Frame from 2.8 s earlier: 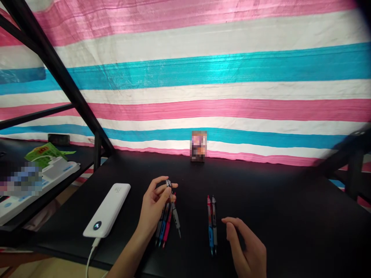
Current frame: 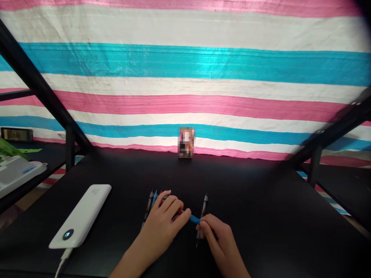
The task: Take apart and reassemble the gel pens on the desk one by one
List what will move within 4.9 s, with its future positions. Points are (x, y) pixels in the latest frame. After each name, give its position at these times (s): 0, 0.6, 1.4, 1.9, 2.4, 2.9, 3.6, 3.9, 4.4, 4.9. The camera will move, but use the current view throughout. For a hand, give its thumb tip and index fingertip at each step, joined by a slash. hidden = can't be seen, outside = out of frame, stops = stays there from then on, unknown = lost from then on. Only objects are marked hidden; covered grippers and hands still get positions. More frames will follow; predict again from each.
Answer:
left hand: (179, 212)/(189, 212) (175, 215)/(180, 207) (170, 212)/(171, 211) (169, 212)/(169, 211) (167, 209)/(167, 209) (163, 207)/(163, 208) (171, 212)/(171, 212) (169, 209)/(170, 209) (166, 207)/(167, 206) (167, 204)/(170, 205)
right hand: (202, 220)/(201, 238) (203, 216)/(201, 225) (203, 212)/(203, 226) (202, 213)/(202, 221) (209, 213)/(207, 216) (220, 215)/(220, 217) (206, 220)/(203, 237) (202, 221)/(201, 231) (200, 224)/(199, 219) (199, 222)/(202, 244)

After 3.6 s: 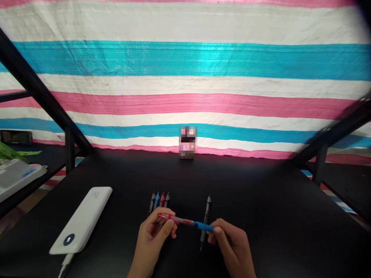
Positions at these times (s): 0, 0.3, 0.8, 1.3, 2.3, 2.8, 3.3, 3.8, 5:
red gel pen with blue grip: (187, 222) (185, 219) (183, 217) (183, 219) (170, 216) (172, 215) (172, 218) (165, 230) (172, 209)
gel pen with grey grip: (205, 221) (205, 221) (205, 221) (205, 221) (205, 221) (205, 221) (205, 221) (205, 221) (189, 229)
left hand: (175, 217)/(174, 216) (172, 214)/(173, 213) (169, 211)/(170, 210) (170, 208)/(173, 209) (167, 191)/(163, 185) (170, 189)/(166, 184) (177, 195)/(174, 186) (173, 202)/(177, 196) (186, 231)/(190, 229)
right hand: (211, 225)/(208, 242) (207, 226)/(206, 235) (204, 228)/(204, 223) (203, 227)/(207, 250) (216, 219)/(206, 223) (216, 219)/(207, 223) (222, 224)/(212, 229) (231, 233)/(222, 237) (213, 234)/(209, 251)

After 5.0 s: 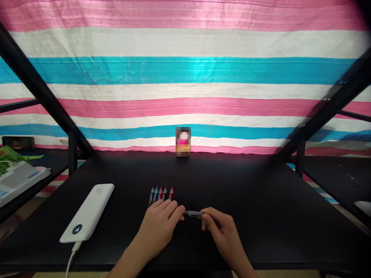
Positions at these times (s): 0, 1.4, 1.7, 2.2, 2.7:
gel pen with grey grip: (184, 213) (183, 213) (182, 209) (180, 209) (179, 207)
left hand: (181, 211)/(185, 211) (169, 209)/(170, 207) (163, 203)/(165, 206) (164, 202)/(164, 205) (162, 201)/(163, 203)
right hand: (204, 212)/(201, 227) (202, 203)/(197, 218) (199, 208)/(196, 199) (201, 196)/(201, 216) (199, 197)/(199, 213)

